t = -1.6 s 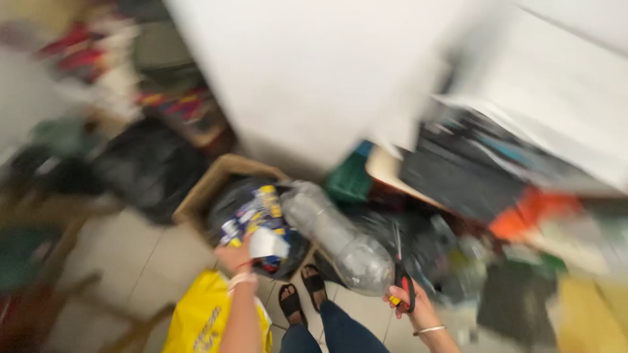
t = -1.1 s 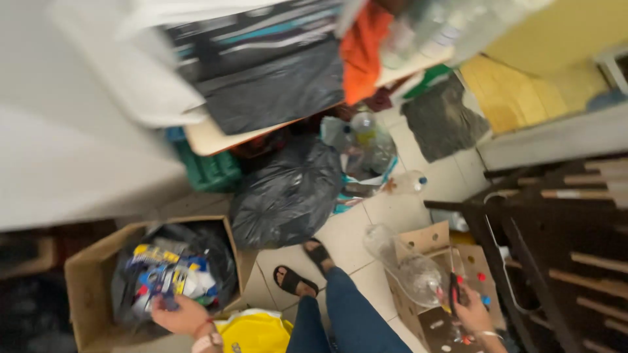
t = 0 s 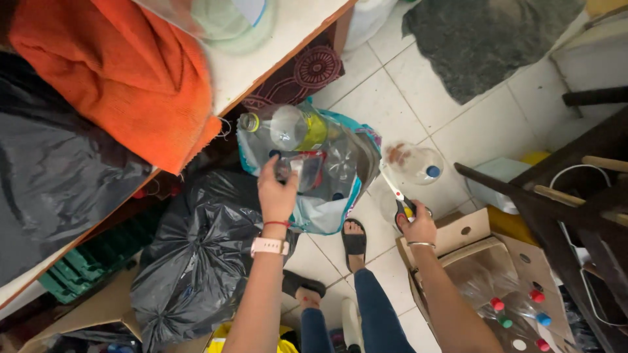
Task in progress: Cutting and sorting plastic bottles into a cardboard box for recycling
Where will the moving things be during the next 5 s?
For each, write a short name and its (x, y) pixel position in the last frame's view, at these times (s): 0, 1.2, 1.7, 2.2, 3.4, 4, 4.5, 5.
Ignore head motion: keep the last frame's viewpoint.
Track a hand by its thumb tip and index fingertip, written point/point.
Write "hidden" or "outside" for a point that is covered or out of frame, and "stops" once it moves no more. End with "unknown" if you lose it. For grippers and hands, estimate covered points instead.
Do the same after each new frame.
red and black scissors: (400, 199) (368, 144) (358, 136) (392, 197) (197, 325) (208, 335) (214, 342) (220, 339)
clear bottle with red Coca-Cola label: (302, 170) (311, 172) (298, 207) outside outside (162, 343) (183, 322) (203, 300)
teal and white bag of bottles: (314, 176) (324, 179) (305, 176) (315, 184) (300, 185) stops
left hand: (294, 173)/(276, 155) (305, 189)/(298, 181) (311, 236)/(304, 222) outside outside (196, 338)/(182, 322) (215, 311)/(193, 301) (228, 288)/(209, 277)
right hand: (400, 216)/(414, 199) (350, 167)/(381, 148) (347, 154)/(371, 139) (364, 205)/(384, 182) (194, 334)/(189, 305) (204, 346)/(207, 342) outside/(213, 349) outside/(220, 351)

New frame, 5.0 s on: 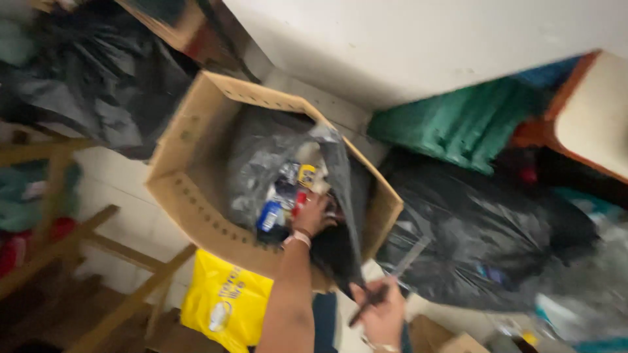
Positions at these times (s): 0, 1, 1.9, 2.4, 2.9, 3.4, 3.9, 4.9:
red and black scissors: (385, 285) (456, 315) outside (532, 338) outside outside outside (341, 268)
clear bottle with red Coca-Cola label: (303, 204) (296, 216) stops
clear soda bottle with yellow neck ring: (609, 237) (609, 237) (620, 283) outside (297, 348) (262, 328) (271, 310) (270, 289)
large yellow label with white backing: (583, 233) (583, 233) (591, 275) outside (300, 316) (275, 302) (281, 291) (275, 276)
left hand: (339, 223)/(333, 197) (393, 254)/(397, 249) (581, 276)/(580, 257) outside/(532, 304) (287, 344)/(245, 295) (250, 331)/(239, 283) (254, 317)/(248, 269) (249, 285)/(266, 272)
right hand: (355, 288)/(370, 292) (436, 318)/(451, 304) outside (525, 329)/(491, 306) outside/(377, 332) outside/(354, 349) outside/(330, 331) (322, 293)/(336, 282)

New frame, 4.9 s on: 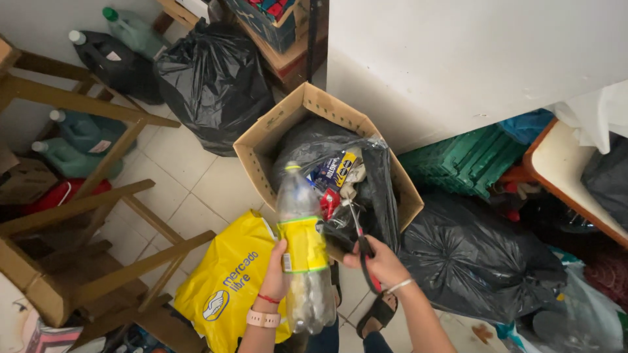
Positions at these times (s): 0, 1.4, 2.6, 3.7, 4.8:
red and black scissors: (363, 243) (369, 236) (445, 230) (421, 216) (386, 250)
clear soda bottle with yellow neck ring: (303, 247) (330, 226) (366, 262) (380, 302) (357, 237)
small torn yellow label strip: hidden (297, 233) (333, 188) (319, 169) (319, 169)
large yellow label with white backing: (303, 245) (331, 227) (356, 262) (374, 318) (359, 242)
left hand: (286, 241)/(299, 236) (299, 240)/(305, 236) (347, 192)/(334, 172) (362, 270)/(369, 278) (352, 255)/(350, 239)
right hand: (344, 259)/(356, 255) (349, 241)/(352, 226) (423, 244)/(418, 218) (428, 254)/(403, 238) (363, 264)/(365, 237)

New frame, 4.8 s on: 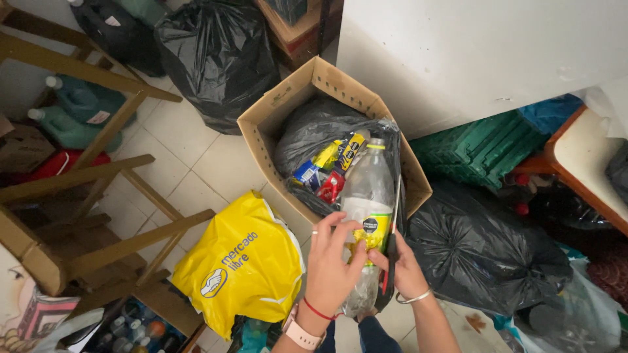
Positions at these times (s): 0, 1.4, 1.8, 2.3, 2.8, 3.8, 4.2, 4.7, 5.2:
red and black scissors: (394, 240) (368, 278) (380, 270) (370, 254) (368, 229) (404, 233) (446, 227) (470, 235) (446, 241)
clear soda bottle with yellow neck ring: (366, 226) (327, 221) (329, 242) (320, 239) (327, 249) (334, 237) (411, 188) (369, 254) (351, 236)
large yellow label with white backing: (368, 230) (334, 219) (335, 239) (324, 235) (337, 239) (373, 227) (415, 227) (440, 249) (403, 241)
left hand: (361, 244)/(361, 228) (324, 221)/(314, 205) (324, 235)/(320, 219) (307, 231)/(313, 214) (305, 234)/(300, 212) (303, 220)/(306, 222) (273, 209)/(277, 213) (363, 198)/(371, 213) (360, 249)/(330, 209)
right hand: (369, 253)/(373, 225) (341, 302)/(372, 294) (359, 292)/(376, 291) (348, 272)/(358, 264) (346, 246)/(352, 239) (386, 251)/(389, 219) (424, 242)/(431, 249) (443, 254)/(434, 218) (438, 246)/(420, 222)

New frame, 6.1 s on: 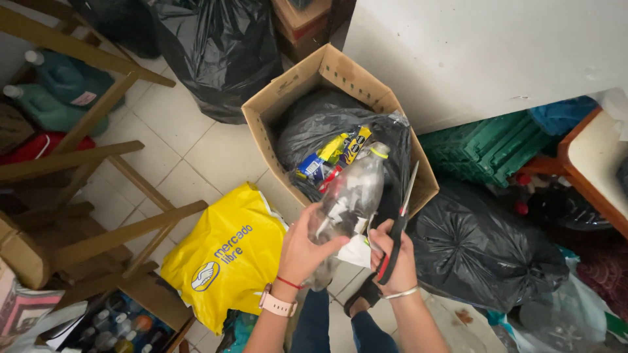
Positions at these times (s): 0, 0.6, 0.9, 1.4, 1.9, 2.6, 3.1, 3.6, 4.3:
red and black scissors: (398, 224) (396, 181) (372, 228) (357, 288) (342, 270) (363, 274) (360, 267) (364, 268) (388, 233)
clear soda bottle with yellow neck ring: (346, 211) (282, 208) (297, 215) (308, 213) (307, 209) (335, 214) (325, 222) (335, 231) (342, 241)
large yellow label with white backing: (357, 251) (371, 178) (361, 174) stops
left hand: (347, 240)/(322, 205) (274, 207)/(277, 202) (288, 215)/(292, 202) (301, 216)/(297, 202) (306, 213)/(286, 201) (308, 242)/(301, 210) (329, 262)/(314, 226) (332, 268)/(330, 238) (323, 284)/(343, 253)
right hand: (371, 232)/(381, 239) (375, 178)/(383, 173) (356, 247)/(371, 240) (342, 311)/(369, 301) (319, 288)/(353, 285) (338, 299)/(359, 290) (338, 282)/(342, 274) (343, 280)/(351, 278) (363, 242)/(371, 238)

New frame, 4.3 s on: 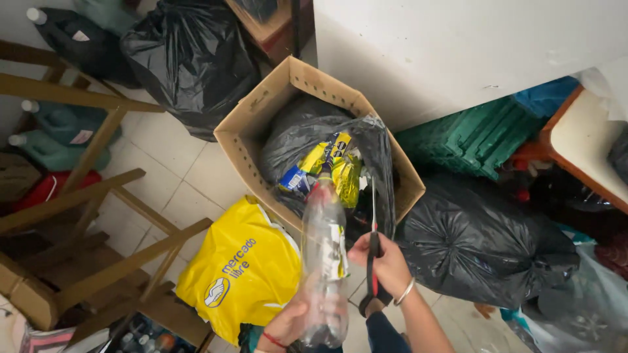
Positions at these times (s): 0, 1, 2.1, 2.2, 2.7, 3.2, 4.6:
red and black scissors: (374, 241) (355, 263) (375, 227) (368, 247) (388, 237) (386, 243) (383, 241)
clear soda bottle with yellow neck ring: (324, 257) (324, 265) (323, 268) (333, 265) (358, 241) (356, 251) (348, 259)
left hand: (305, 306)/(329, 268) (296, 293)/(328, 281) (283, 299)/(333, 281) (302, 303)/(349, 289) (350, 244)/(343, 233) (345, 254)/(340, 236) (339, 259)/(342, 228)
right hand: (349, 254)/(358, 249) (342, 260)/(341, 259) (354, 231)/(355, 207) (361, 255)/(352, 214) (358, 254)/(382, 202) (355, 263)/(377, 210) (369, 255)/(374, 218)

